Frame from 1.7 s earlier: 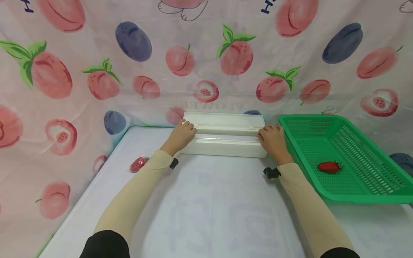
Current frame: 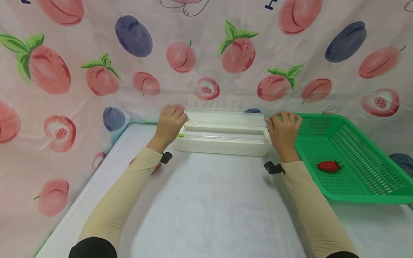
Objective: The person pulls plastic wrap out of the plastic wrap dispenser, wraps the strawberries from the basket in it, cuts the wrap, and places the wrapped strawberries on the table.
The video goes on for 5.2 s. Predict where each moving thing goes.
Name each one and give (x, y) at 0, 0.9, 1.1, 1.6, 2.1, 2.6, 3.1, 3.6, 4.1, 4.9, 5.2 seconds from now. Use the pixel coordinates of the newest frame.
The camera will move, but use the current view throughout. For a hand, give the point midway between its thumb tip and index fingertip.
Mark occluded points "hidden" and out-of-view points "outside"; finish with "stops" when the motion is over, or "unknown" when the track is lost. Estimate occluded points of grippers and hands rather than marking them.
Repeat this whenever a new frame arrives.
clear plastic wrap sheet: (226, 127) (228, 123) (228, 124) (229, 127) (229, 144) (225, 164) (223, 170) stops
left hand: (187, 118) (185, 110) (184, 111) (182, 116) (184, 147) (186, 178) (188, 184) (193, 180) (191, 150) (183, 138) (184, 139)
right hand: (271, 117) (276, 111) (277, 111) (280, 115) (278, 142) (267, 182) (262, 189) (259, 184) (254, 170) (315, 134) (329, 142)

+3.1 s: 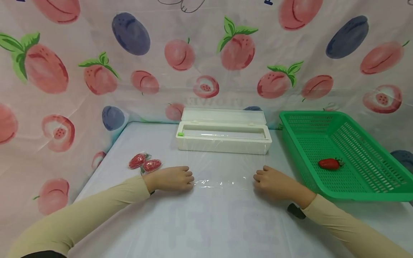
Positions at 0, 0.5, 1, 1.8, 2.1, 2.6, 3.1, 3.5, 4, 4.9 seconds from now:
left hand: (188, 183) (193, 179) (190, 149) (182, 136) stops
right hand: (263, 188) (259, 183) (254, 168) (316, 132) (330, 140) unknown

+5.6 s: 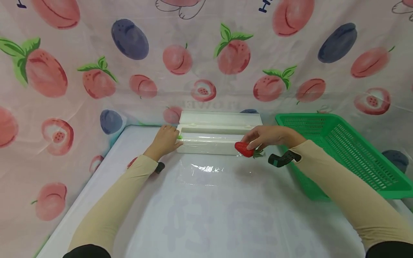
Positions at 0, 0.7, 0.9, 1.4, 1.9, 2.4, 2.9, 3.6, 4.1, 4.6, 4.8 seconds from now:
red strawberry: (245, 149) (222, 172) stops
clear plastic wrap sheet: (218, 170) (218, 170) (218, 170) (218, 170) (218, 170) (218, 170) (218, 170) (224, 165) (224, 165) (224, 162) (225, 160)
left hand: (181, 140) (181, 140) (181, 140) (181, 140) (182, 138) (203, 176) (216, 172) (208, 178) (208, 177) (207, 168) (207, 164)
right hand: (245, 147) (223, 169) (223, 170) (223, 169) (236, 162) (240, 179) (229, 173) (240, 180) (243, 184) (244, 176) (244, 171)

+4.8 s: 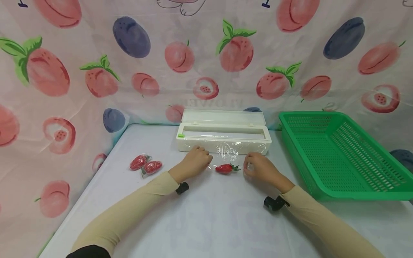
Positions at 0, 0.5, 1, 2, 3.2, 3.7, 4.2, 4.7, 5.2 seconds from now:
red strawberry: (225, 169) (225, 168) (225, 166) (223, 164) (223, 163) (227, 159) (226, 157) stops
clear plastic wrap sheet: (226, 159) (228, 157) (226, 155) (224, 153) (221, 152) (225, 149) stops
left hand: (209, 163) (223, 161) (223, 161) (221, 164) (220, 157) (223, 159) stops
right hand: (246, 170) (245, 167) (232, 164) (229, 164) (227, 161) (228, 159) (230, 157) stops

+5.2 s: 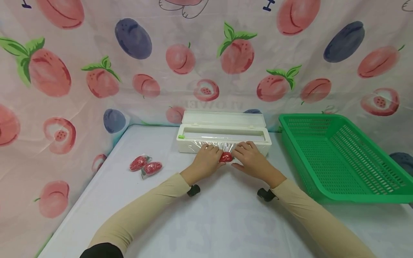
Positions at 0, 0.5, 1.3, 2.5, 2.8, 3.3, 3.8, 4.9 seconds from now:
clear plastic wrap sheet: (226, 148) (226, 148) (225, 148) (218, 154) stops
left hand: (224, 158) (224, 155) (223, 153) (216, 155) (198, 142) (188, 140) stops
right hand: (232, 160) (232, 155) (229, 153) (231, 156) (224, 150) (193, 142) (182, 144) (185, 136)

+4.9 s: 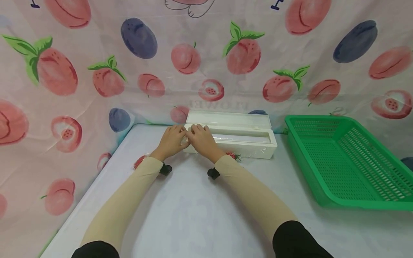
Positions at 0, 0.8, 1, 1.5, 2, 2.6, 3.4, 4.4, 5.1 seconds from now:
red strawberry: (230, 156) (230, 156) (230, 156) (230, 156) (230, 156) (230, 156) (228, 157) (228, 176) (230, 176)
clear plastic wrap sheet: (223, 156) (223, 156) (223, 156) (223, 156) (223, 156) (223, 156) (228, 154) (227, 168) (230, 172)
green slide cutter: hidden (215, 138) (223, 139) (251, 140) (265, 142) (273, 142) stops
left hand: (191, 140) (191, 141) (191, 141) (191, 141) (191, 140) (191, 140) (224, 155) (222, 176) (226, 177)
right hand: (189, 136) (214, 139) (222, 140) (247, 141) (262, 142) (271, 141) (234, 158) (234, 173) (235, 176)

